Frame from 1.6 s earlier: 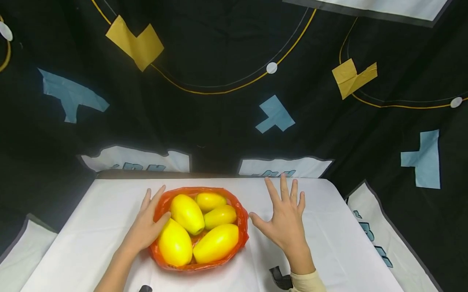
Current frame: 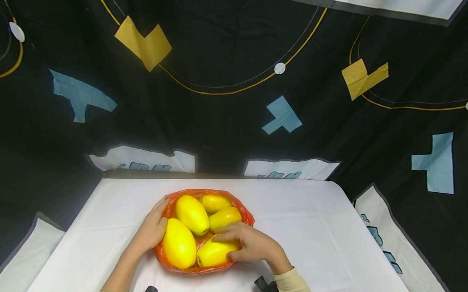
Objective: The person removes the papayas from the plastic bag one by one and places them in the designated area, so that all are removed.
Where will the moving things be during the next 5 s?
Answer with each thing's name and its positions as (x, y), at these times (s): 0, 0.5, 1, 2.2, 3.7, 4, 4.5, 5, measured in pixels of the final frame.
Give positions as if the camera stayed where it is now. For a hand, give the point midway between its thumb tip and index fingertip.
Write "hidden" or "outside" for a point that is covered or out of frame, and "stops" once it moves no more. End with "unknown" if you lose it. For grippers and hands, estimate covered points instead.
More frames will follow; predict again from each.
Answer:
large yellow papaya: (218, 251) (218, 253) (221, 242) (263, 199) (272, 211) (270, 210) (268, 213) (268, 213)
right hand: (215, 246) (215, 250) (217, 238) (256, 193) (265, 200) (265, 199) (264, 191) (253, 183)

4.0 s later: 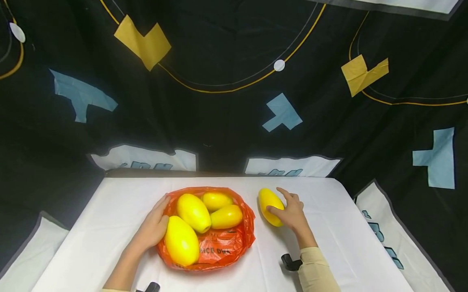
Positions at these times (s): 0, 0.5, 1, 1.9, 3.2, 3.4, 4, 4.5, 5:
right hand: (267, 196) (265, 188) (253, 181) (225, 182) (190, 200) (186, 204) (181, 211) (182, 211) (186, 209)

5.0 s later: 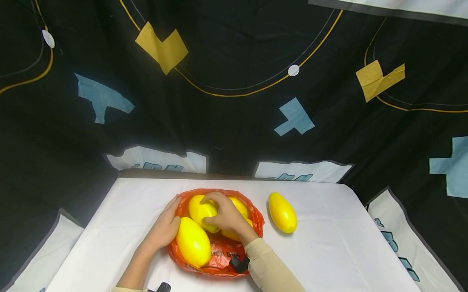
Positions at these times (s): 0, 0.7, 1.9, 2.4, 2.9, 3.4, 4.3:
large yellow papaya with green tip: (204, 213) (213, 206) (248, 193) (260, 194) (274, 196) (290, 200) (306, 208)
right hand: (197, 211) (208, 205) (243, 191) (255, 191) (269, 192) (284, 197) (298, 204)

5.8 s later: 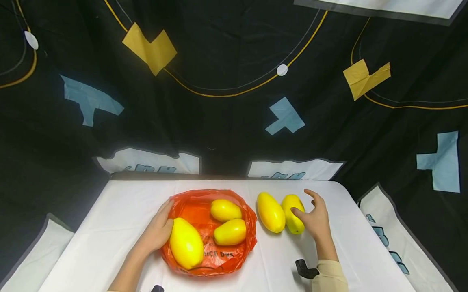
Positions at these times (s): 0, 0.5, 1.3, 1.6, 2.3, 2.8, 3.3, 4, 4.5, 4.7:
right hand: (292, 199) (283, 188) (252, 181) (235, 183) (205, 195) (188, 208) (174, 228) (175, 238) stops

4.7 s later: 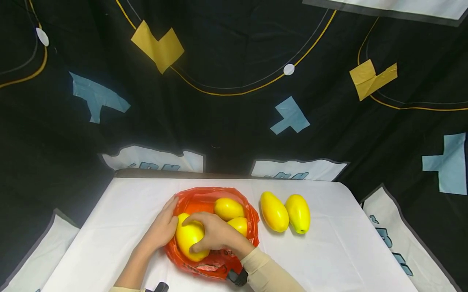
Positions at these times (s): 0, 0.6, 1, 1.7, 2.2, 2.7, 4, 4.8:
large yellow papaya: (192, 238) (198, 231) (211, 220) (244, 204) (269, 202) (289, 205) (324, 216) (326, 228)
right hand: (183, 236) (191, 230) (205, 220) (238, 204) (263, 201) (282, 203) (316, 211) (318, 222)

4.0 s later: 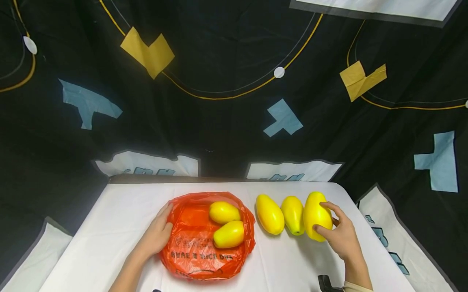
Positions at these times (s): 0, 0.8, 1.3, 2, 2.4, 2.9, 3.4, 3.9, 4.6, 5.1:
large yellow papaya: (317, 217) (320, 229) stops
right hand: (311, 213) (314, 223) (313, 225) (317, 217) (315, 204) (304, 200) (287, 202) (270, 204) (247, 206) (232, 214)

